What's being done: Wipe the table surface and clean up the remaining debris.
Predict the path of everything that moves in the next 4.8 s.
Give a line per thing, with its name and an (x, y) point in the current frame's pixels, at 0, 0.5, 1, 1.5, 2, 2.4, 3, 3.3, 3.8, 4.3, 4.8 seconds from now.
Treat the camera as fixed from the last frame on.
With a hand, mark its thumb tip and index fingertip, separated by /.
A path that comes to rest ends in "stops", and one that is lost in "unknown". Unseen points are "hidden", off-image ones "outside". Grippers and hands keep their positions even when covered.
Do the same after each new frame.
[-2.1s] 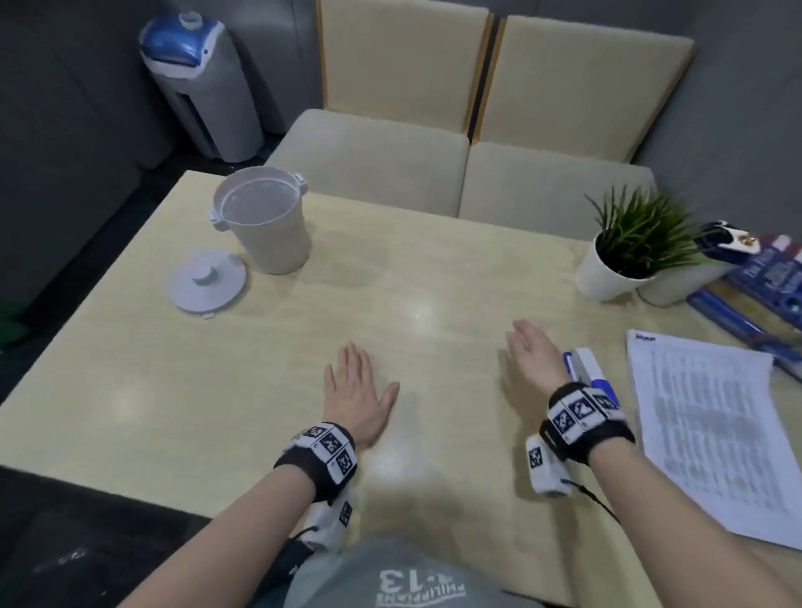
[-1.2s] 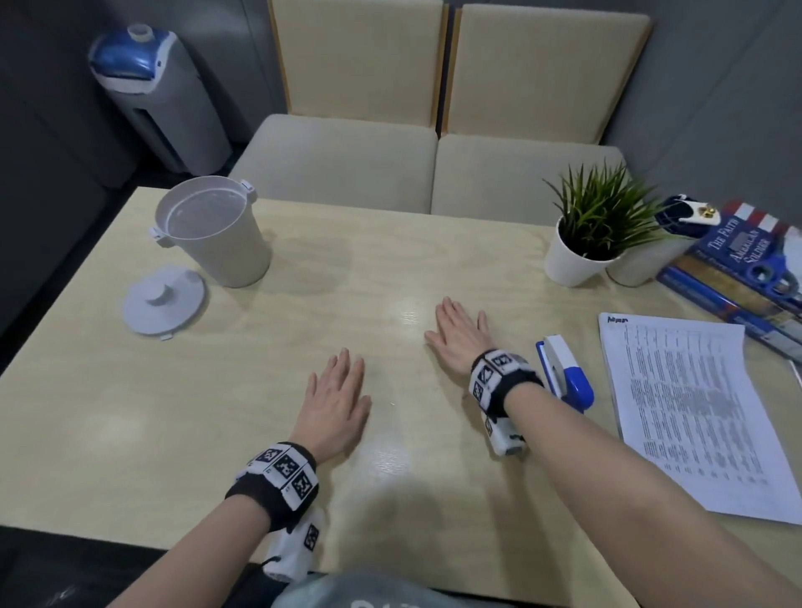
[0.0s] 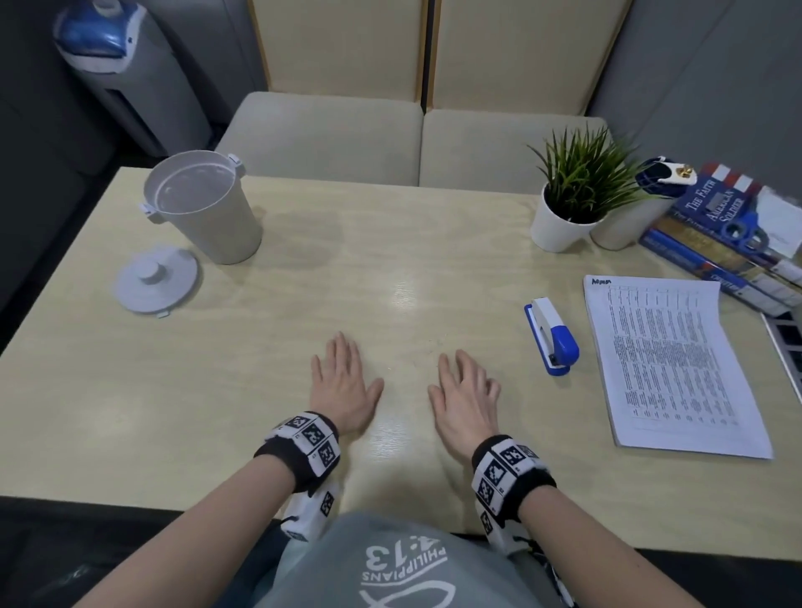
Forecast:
left hand: (381, 375)/(350, 339) (394, 365)/(382, 342) (410, 365)/(394, 344) (399, 361)/(391, 357) (379, 345)/(380, 345) (391, 365)/(389, 363) (413, 340)/(409, 340) (412, 332)/(413, 323) (409, 336)/(411, 338) (387, 322)/(386, 324) (176, 172)/(187, 171)
right hand: (433, 383)/(446, 353) (443, 356)/(462, 335) (436, 341)/(441, 341) (443, 334)/(444, 339) (456, 328)/(454, 336) (459, 328)/(456, 333) (472, 337)/(468, 343) (470, 337)/(467, 342) (470, 338)/(468, 341) (452, 324)/(447, 329) (353, 251)/(350, 257)

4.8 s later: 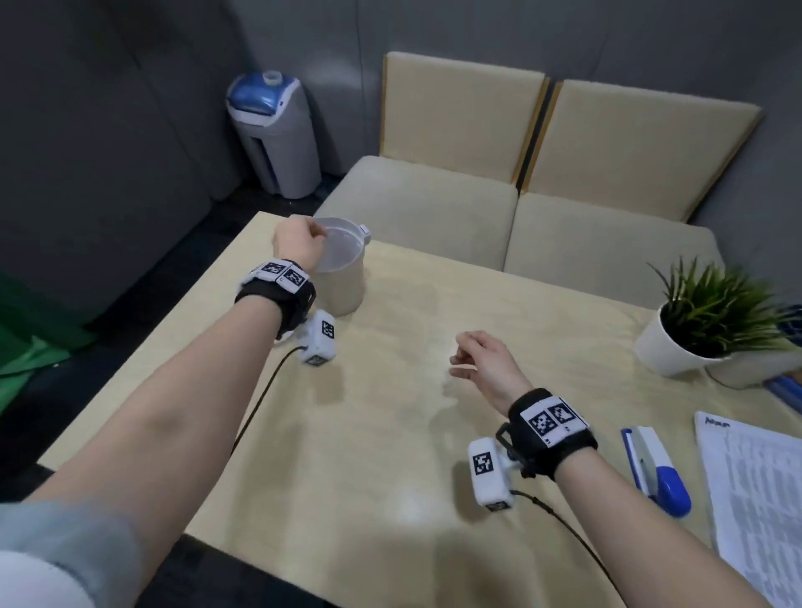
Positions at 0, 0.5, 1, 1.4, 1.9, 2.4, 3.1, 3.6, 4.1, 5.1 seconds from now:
left hand: (319, 236)/(326, 235) (288, 249)/(295, 244) (326, 297)/(323, 305) (482, 462)/(465, 449) (493, 457)/(483, 451) (487, 451)/(484, 450) (485, 451)/(480, 449) (489, 446)/(484, 442) (490, 438)/(495, 432) (482, 420)/(481, 419)
right hand: (458, 337)/(455, 343) (341, 227)/(345, 234) (363, 231)/(370, 243) (553, 430)/(545, 424) (515, 445)/(524, 445) (528, 449)/(534, 447) (523, 447)/(531, 439) (552, 465)/(550, 465) (540, 469)/(547, 463) (557, 477)/(561, 464)

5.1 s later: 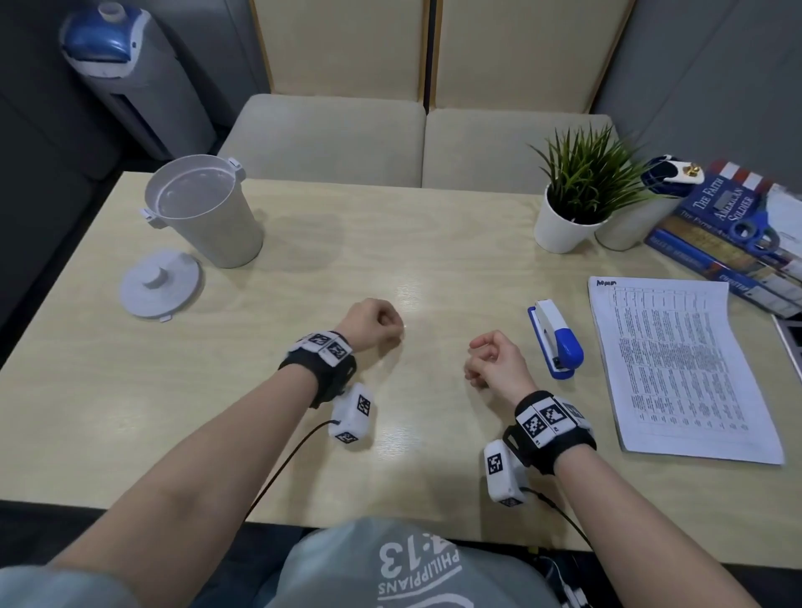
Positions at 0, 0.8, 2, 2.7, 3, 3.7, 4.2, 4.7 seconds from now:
tiny debris bits (loose staples): hidden hidden hidden (404, 367) (405, 363) (431, 355) (377, 295) (192, 164)
left hand: (399, 332)/(398, 331) (180, 189)/(184, 185) (207, 315)/(203, 316) (319, 327)/(321, 327) (320, 330)/(324, 331) (312, 335)/(316, 334) (291, 340)/(294, 340) (200, 365)/(202, 362)
right hand: (474, 364)/(474, 351) (331, 247)/(315, 227) (300, 224)/(295, 222) (405, 366)/(405, 364) (410, 357)/(408, 359) (439, 335)/(435, 338) (381, 290)/(378, 282) (209, 165)/(183, 169)

